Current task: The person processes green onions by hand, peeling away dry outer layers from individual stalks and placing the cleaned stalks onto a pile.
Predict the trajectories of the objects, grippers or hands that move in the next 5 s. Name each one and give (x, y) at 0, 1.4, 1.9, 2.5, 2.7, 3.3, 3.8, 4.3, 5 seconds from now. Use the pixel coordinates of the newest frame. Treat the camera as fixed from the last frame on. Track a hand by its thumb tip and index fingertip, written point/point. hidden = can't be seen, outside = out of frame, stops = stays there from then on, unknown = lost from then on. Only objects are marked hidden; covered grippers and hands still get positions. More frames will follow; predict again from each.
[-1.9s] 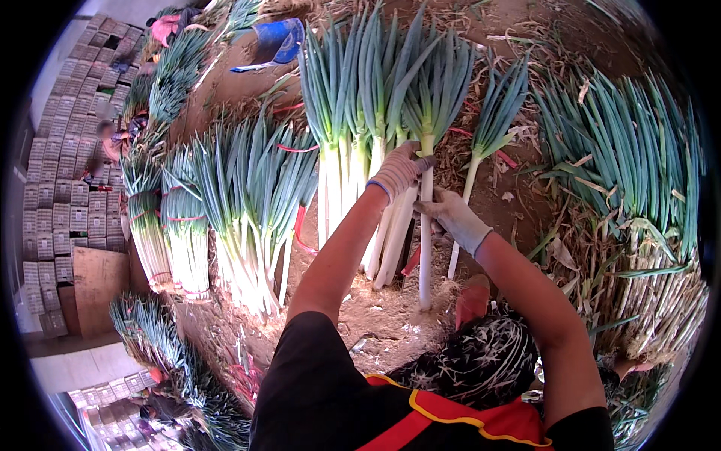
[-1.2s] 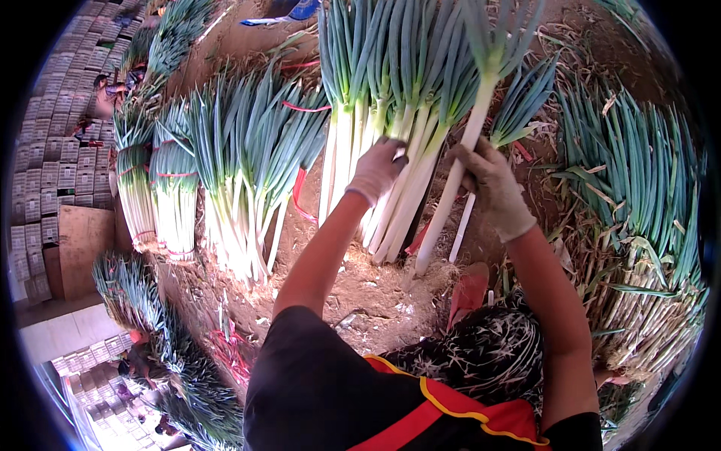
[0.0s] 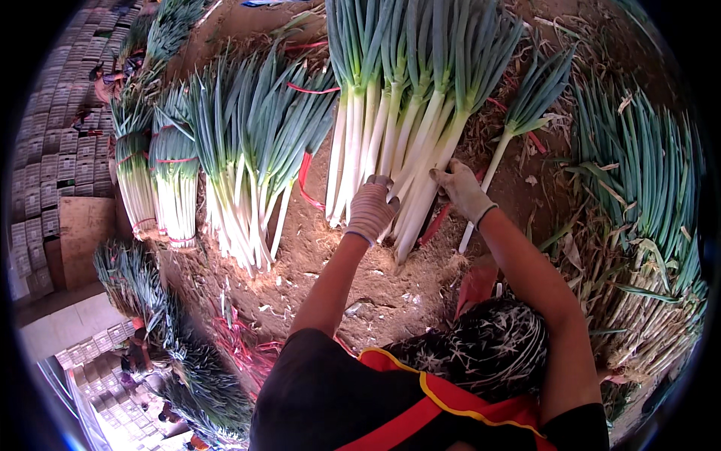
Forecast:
thick green onion: hidden hidden hidden hidden hidden hidden (628, 273) (627, 261) (650, 372)
left hand: (395, 198)/(387, 181) (419, 240)/(406, 211) (417, 239)/(406, 210) (417, 235)/(406, 208) (423, 237)/(406, 206) (442, 250)/(442, 231) (435, 286)/(436, 276) (524, 249)/(527, 233) (672, 363)/(680, 347)
right hand: (430, 171)/(434, 172) (428, 169)/(446, 168) (434, 170)/(455, 161) (453, 178)/(456, 169) (475, 201)/(475, 200) (521, 276)/(522, 268) (609, 307)/(618, 304) (595, 312)/(587, 310) (656, 372)/(664, 369)

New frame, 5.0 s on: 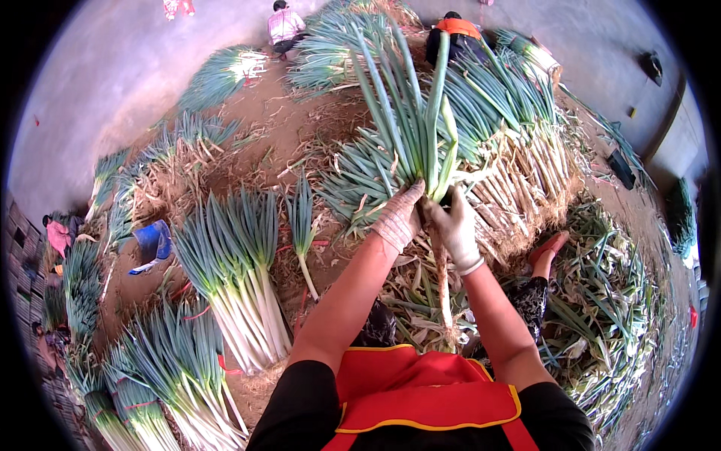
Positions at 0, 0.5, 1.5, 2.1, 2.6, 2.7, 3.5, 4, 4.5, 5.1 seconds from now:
thick green onion: (431, 205) (395, 196) (425, 143) (391, 175) (393, 176) (398, 179) (350, 171) (347, 194) (339, 180) (343, 181)
left hand: (420, 181)/(424, 173) (383, 167)/(391, 167) (440, 274)/(441, 277) (390, 170)/(394, 168) (390, 172)/(394, 168) (394, 173)/(398, 170) (338, 158)/(352, 151) (320, 163)/(337, 162) (323, 162)/(334, 163) (349, 168)/(356, 175)
right hand: (429, 199)/(441, 187) (436, 319)/(441, 316) (477, 234)/(468, 234) (421, 238)/(441, 227) (418, 193)/(414, 197) (398, 198)/(409, 193) (442, 301)/(443, 298) (432, 286)/(428, 284) (415, 284)/(419, 262) (418, 279)/(415, 267)

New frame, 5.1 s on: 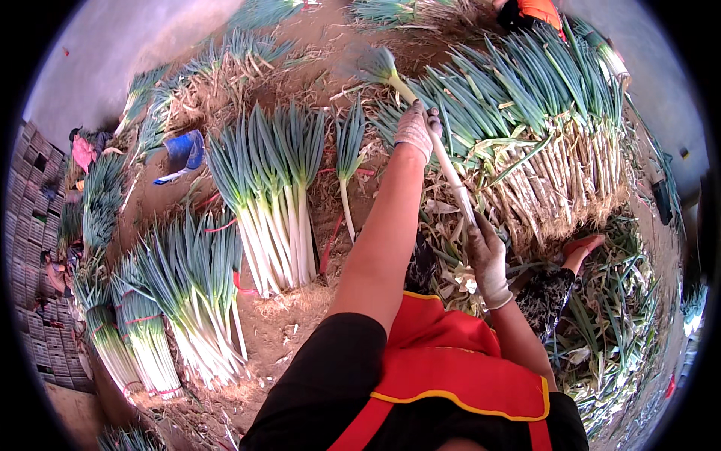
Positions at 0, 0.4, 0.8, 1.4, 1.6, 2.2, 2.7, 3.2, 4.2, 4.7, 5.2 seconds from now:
thick green onion: (415, 106) (357, 77) (216, 179) (235, 227) (237, 223) (240, 215) (240, 215) hidden hidden hidden hidden
heap of onion peelings: (453, 265) (453, 265) (453, 265) (453, 265) (453, 265) (453, 265) (453, 265) (478, 254) (468, 271) (474, 302) (456, 285)
left hand: (415, 98)/(421, 106) (366, 69)/(373, 76) (242, 185)/(240, 179) (252, 245)/(243, 238) (254, 247)/(244, 240) (254, 243)/(239, 238) (521, 292)/(542, 268) (575, 326)/(589, 317) (494, 171)/(498, 163) stops
right hand: (472, 229)/(469, 215) (492, 292)/(491, 287) (468, 294)/(468, 286) (478, 288)/(469, 287) (471, 297)/(471, 284) (462, 303)/(459, 288) (458, 276)/(461, 276) (473, 272)/(474, 271) (441, 289)/(444, 267) (488, 313)/(491, 314) (522, 205)/(528, 200)

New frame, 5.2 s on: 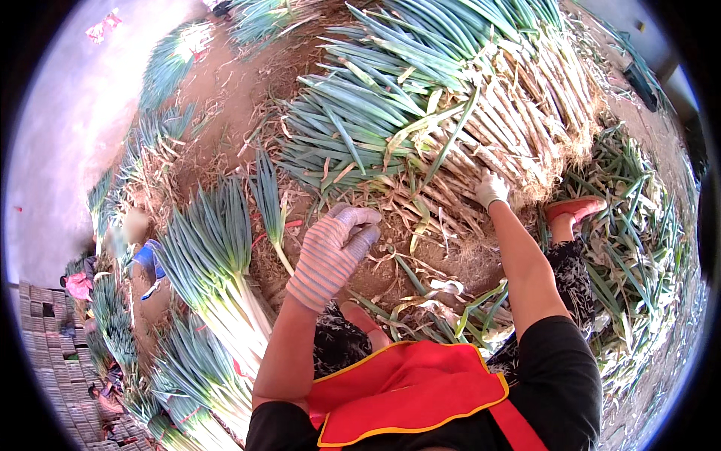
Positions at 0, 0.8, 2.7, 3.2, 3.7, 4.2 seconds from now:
green onion with splayed leaves: (467, 156) (378, 205) (333, 176) (340, 56) (343, 207) (355, 209)
left hand: (375, 232)/(376, 219) (354, 190)/(363, 174) (321, 164)/(336, 158) (400, 231)/(390, 230) (310, 180)/(335, 166) (327, 185)/(339, 161)
right hand: (481, 184)/(487, 173) (408, 314)/(419, 304) (415, 287)/(412, 274) (447, 239)/(433, 233) (407, 282)/(412, 272) (375, 200)/(369, 195)

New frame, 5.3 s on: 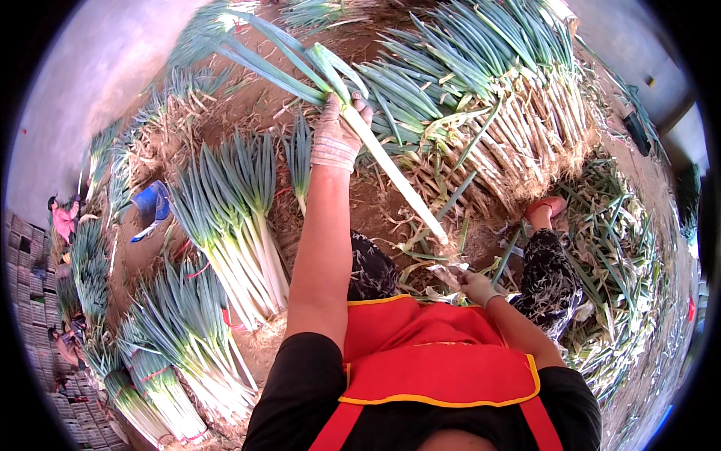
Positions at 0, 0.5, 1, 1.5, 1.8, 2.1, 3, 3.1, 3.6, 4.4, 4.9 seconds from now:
green onion with splayed leaves: (355, 122) (403, 133) (372, 124) (373, 123) (363, 123) (378, 118) (361, 128) (357, 126) (340, 125) (328, 97) (203, 178)
folded green onion leaf: hidden (398, 77) (452, 152) (433, 142) hidden hidden hidden hidden hidden hidden hidden
left hand: (331, 93)/(347, 91) (388, 102)/(398, 99) (358, 96)/(372, 98) (359, 94)/(372, 97) (351, 94)/(366, 92) (360, 96)/(375, 91) (332, 95)/(355, 85) (330, 94)/(350, 85) (311, 90)/(330, 86) (331, 105)/(334, 103) (216, 198)/(213, 192)
right hand: (461, 277)/(461, 271) (401, 122)/(409, 112) (438, 189)/(446, 182) (431, 150)/(433, 146) (475, 187)/(476, 183) (405, 151)/(403, 149) (409, 257)/(407, 253) (428, 270)/(431, 259) (461, 306)/(464, 304) (398, 215)/(401, 213) (456, 280)/(459, 278)

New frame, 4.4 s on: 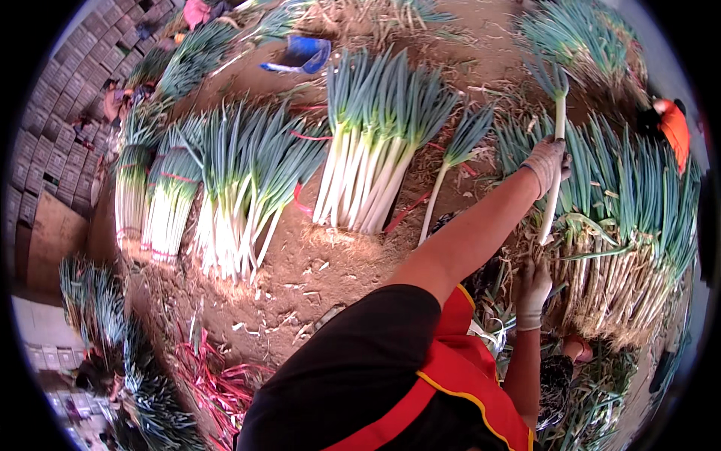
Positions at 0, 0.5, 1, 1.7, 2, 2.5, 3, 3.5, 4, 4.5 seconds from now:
green onion with splayed leaves: (560, 130) (418, 76) (338, 144) (337, 144) (343, 139) (343, 139) hidden hidden hidden hidden
green onion with brown skin: hidden hidden hidden hidden hidden hidden (585, 265) (602, 240) (606, 260) (596, 218)
long green onion leaf: hidden hidden hidden hidden hidden hidden hidden hidden (636, 221) (642, 258)
left hand: (562, 138)/(562, 139) (417, 101)/(412, 93) (336, 161)/(332, 158) (337, 166)/(328, 160) (336, 168)/(333, 162) (357, 162)/(349, 143) (378, 275)/(377, 267) (545, 191)/(546, 183) (608, 248)/(610, 247) (606, 197)/(604, 196)
right hand: (533, 257)/(532, 256) (492, 334)/(493, 335) (484, 344)/(486, 341) (483, 354)/(484, 349) (480, 358)/(481, 352) (491, 323)/(496, 319) (576, 290)/(586, 285) (588, 277)/(578, 272) (596, 281)/(598, 277) (586, 271)/(589, 276)

